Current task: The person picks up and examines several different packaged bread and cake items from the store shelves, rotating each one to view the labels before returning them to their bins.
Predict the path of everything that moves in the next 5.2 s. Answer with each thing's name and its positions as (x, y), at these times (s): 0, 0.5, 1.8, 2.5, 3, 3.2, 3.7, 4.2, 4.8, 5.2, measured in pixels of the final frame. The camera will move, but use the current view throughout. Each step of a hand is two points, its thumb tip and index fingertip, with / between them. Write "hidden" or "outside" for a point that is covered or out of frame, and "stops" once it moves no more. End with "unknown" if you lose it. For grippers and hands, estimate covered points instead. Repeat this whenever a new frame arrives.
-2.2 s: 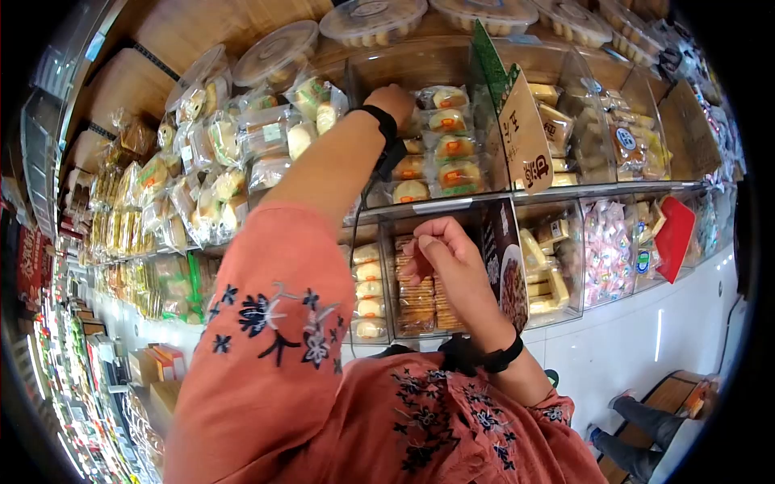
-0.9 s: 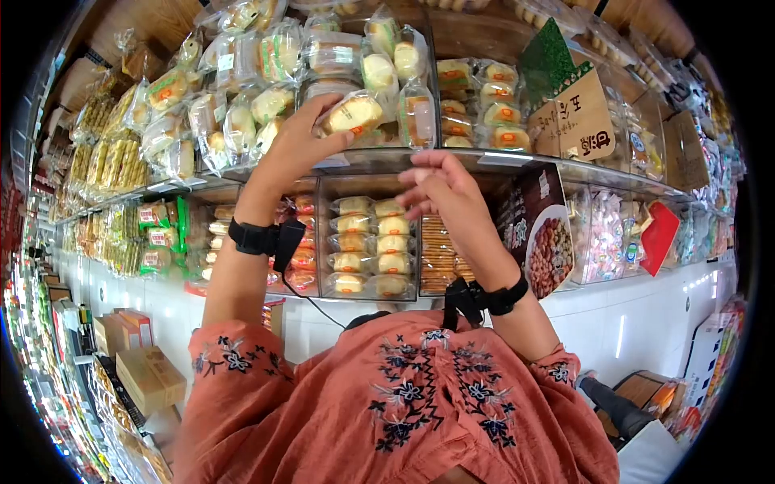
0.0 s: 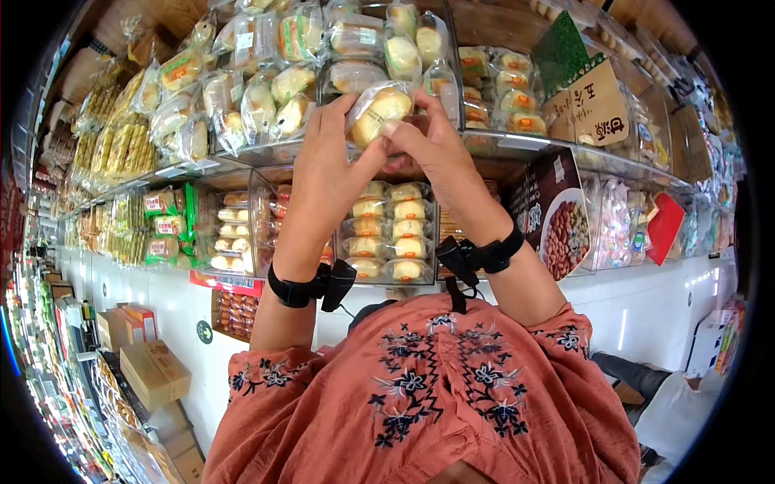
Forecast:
clear-wrapped pale bread pack: (380, 114) (384, 126) (424, 117) (462, 112) (475, 108) (475, 106) (475, 110) (467, 118) (447, 126) (424, 128)
left hand: (380, 140)/(353, 99) (372, 141)/(354, 88) (404, 121)/(390, 85) (446, 110)/(425, 74) (456, 104)/(440, 64) (457, 101)/(443, 62) (462, 103)/(449, 64) (453, 111)/(441, 69) (438, 120)/(423, 76) (411, 125)/(406, 80)
right hand: (394, 120)/(406, 97) (420, 127)/(413, 120) (443, 132)/(442, 120) (480, 127)/(473, 116) (489, 128)/(481, 118) (494, 127)/(480, 119) (497, 133)/(478, 126) (490, 141)/(474, 132) (473, 150)/(460, 139) (453, 152)/(444, 143)

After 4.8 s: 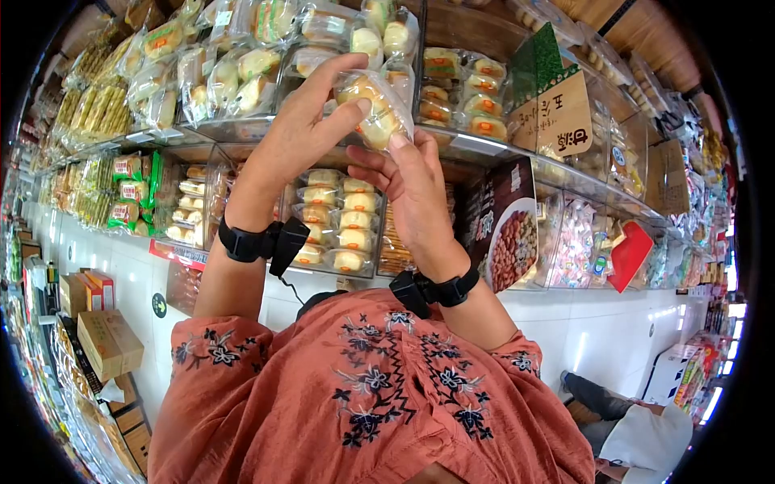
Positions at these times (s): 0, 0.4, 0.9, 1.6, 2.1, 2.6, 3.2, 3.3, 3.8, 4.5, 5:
clear-wrapped pale bread pack: (374, 110) (357, 111) (332, 112) (320, 94) (344, 87) (347, 80) stops
bread pack with green and orange label: (275, 18) (275, 18) (275, 18) (275, 18) (275, 18) (275, 18) (272, 6) (260, 4) (266, 90) (307, 118) (296, 135)
left hand: (364, 104)/(362, 62) (338, 107)/(344, 65) (304, 106)/(315, 67) (290, 108)/(294, 70) (325, 94)/(337, 71) (279, 15)/outside outside outside (217, 66)/(230, 56) (257, 87)/(279, 80) (260, 97)/(272, 99)
right hand: (400, 136)/(397, 128) (378, 137)/(380, 130) (345, 138)/(351, 128) (331, 112)/(352, 94) (345, 127)/(368, 100) (354, 136)/(374, 112) (354, 135)/(363, 121) (349, 129)/(358, 115) (291, 90)/(288, 88) (338, 117)/(289, 132) (334, 118)/(316, 120)

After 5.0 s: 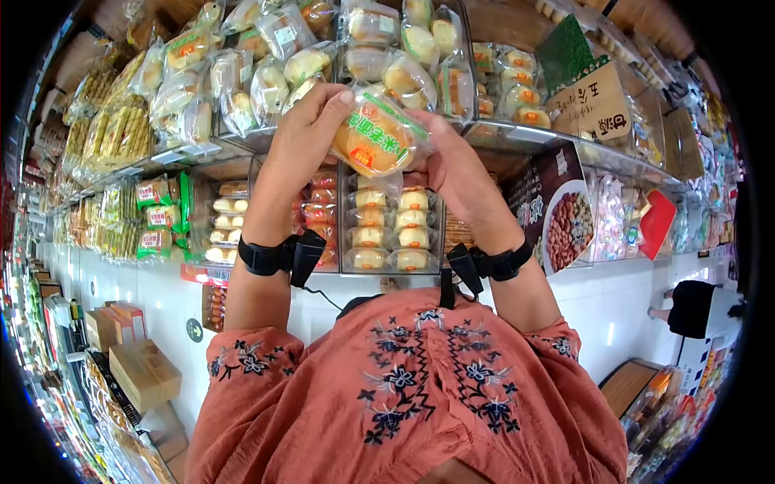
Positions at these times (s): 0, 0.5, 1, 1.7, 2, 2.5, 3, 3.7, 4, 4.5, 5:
bread pack with green and orange label: (378, 136) (392, 134) (393, 137) (447, 124) (479, 120) (514, 128) (524, 132) (532, 139) (529, 134) (549, 78) (512, 54)
left hand: (349, 94)/(350, 98) (341, 123)/(352, 96) (348, 116)/(356, 100) (440, 89)/(433, 83) (468, 92)/(455, 95) (520, 133)/(496, 137) (540, 143)/(514, 149) (549, 150)/(528, 158) (547, 145)/(519, 132) (574, 99)/(549, 67) (546, 53)/(513, 28)
right hand: (437, 116)/(400, 118) (444, 122)/(396, 133) (436, 132)/(386, 146) (482, 129)/(433, 139) (525, 120)/(473, 117) (559, 112)/(514, 116) (564, 115)/(522, 121) (569, 118)/(529, 128) (566, 119)/(529, 128) (576, 121)/(543, 113) (568, 123)/(544, 117)

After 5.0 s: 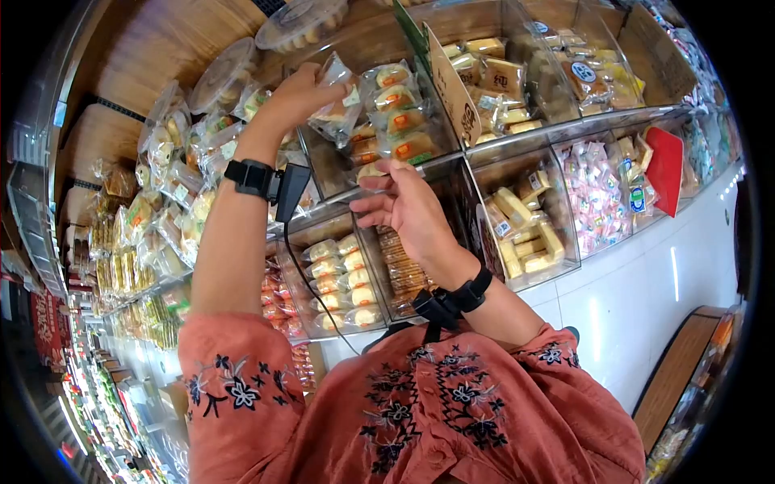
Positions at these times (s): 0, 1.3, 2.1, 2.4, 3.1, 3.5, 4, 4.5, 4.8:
bread pack with green and orange label: (335, 104) (346, 100) (357, 148) (339, 86) (356, 109) (355, 121) (347, 123) stops
bread pack with green and orange label: (249, 102) (249, 102) (249, 102) (249, 102) (249, 102) (249, 102) (249, 102) (258, 107) (233, 102)
left hand: (347, 86)/(322, 74) (352, 91)/(334, 72) (327, 154)/(364, 112) (325, 104)/(328, 72) (349, 122)/(339, 102) (348, 112)/(345, 108) (338, 105)/(330, 95) (246, 102)/(238, 110) (213, 101)/(212, 106)
right hand: (398, 162)/(378, 166) (390, 168)/(379, 166) (387, 152)/(366, 159) (403, 157)/(376, 164) (394, 168)/(375, 171) (390, 173)/(371, 175) (380, 178)/(362, 179) (355, 192)/(341, 191) (333, 198)/(324, 196)

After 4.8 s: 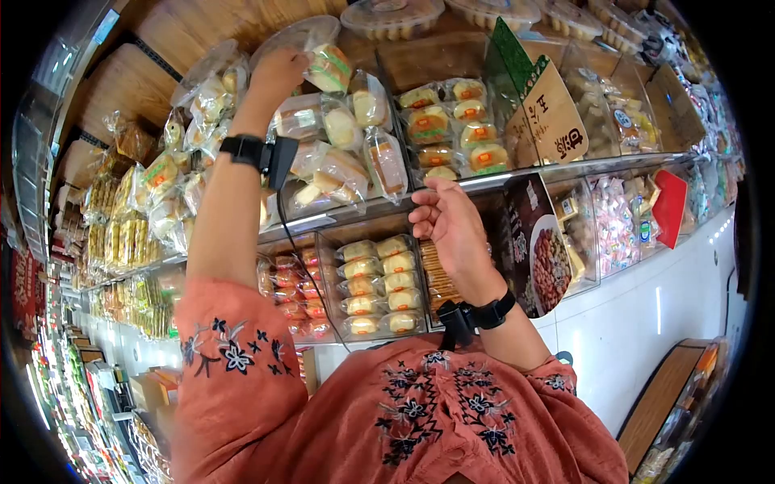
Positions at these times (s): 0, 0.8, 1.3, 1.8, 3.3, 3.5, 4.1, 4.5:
bread pack with green and orange label: (328, 68) (339, 169) (368, 181) (386, 182) (429, 192) (430, 192) (402, 188) (397, 197)
left hand: (309, 58)/(300, 66) (284, 187)/(299, 189) (327, 205)/(326, 188) (348, 214)/(337, 183) (411, 241)/(392, 210) (415, 245)/(394, 218) (355, 198)/(350, 170) (346, 188)/(351, 163)
right hand: (446, 185)/(429, 183) (383, 171)/(364, 171) (413, 187)/(396, 171) (425, 208)/(412, 161) (465, 180)/(429, 144) (464, 178)/(430, 145) (430, 220)/(437, 173) (411, 237)/(434, 189)

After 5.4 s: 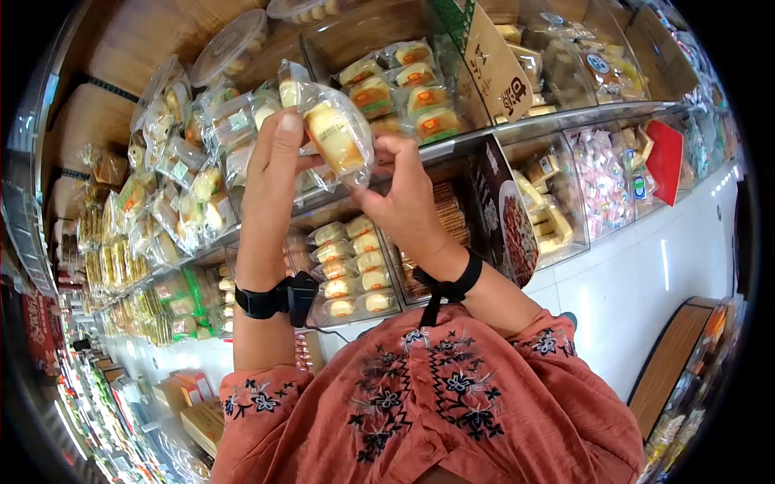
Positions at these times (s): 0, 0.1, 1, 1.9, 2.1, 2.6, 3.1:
bread pack with green and orange label: (337, 137) (348, 117) (386, 98) (389, 112) (385, 114) (373, 119) (373, 119)
left hand: (287, 114)/(309, 111) (306, 98)/(325, 96) (374, 118)/(378, 73) (371, 114)/(372, 110) (377, 118)/(377, 114) (332, 59)/(318, 52) (285, 65)/(285, 66)
right hand: (357, 185)/(379, 143) (358, 171)/(385, 131) (417, 102)/(418, 87) (408, 126)/(411, 109) (409, 127)/(411, 109) (406, 124)/(408, 108) (408, 131)/(405, 115)

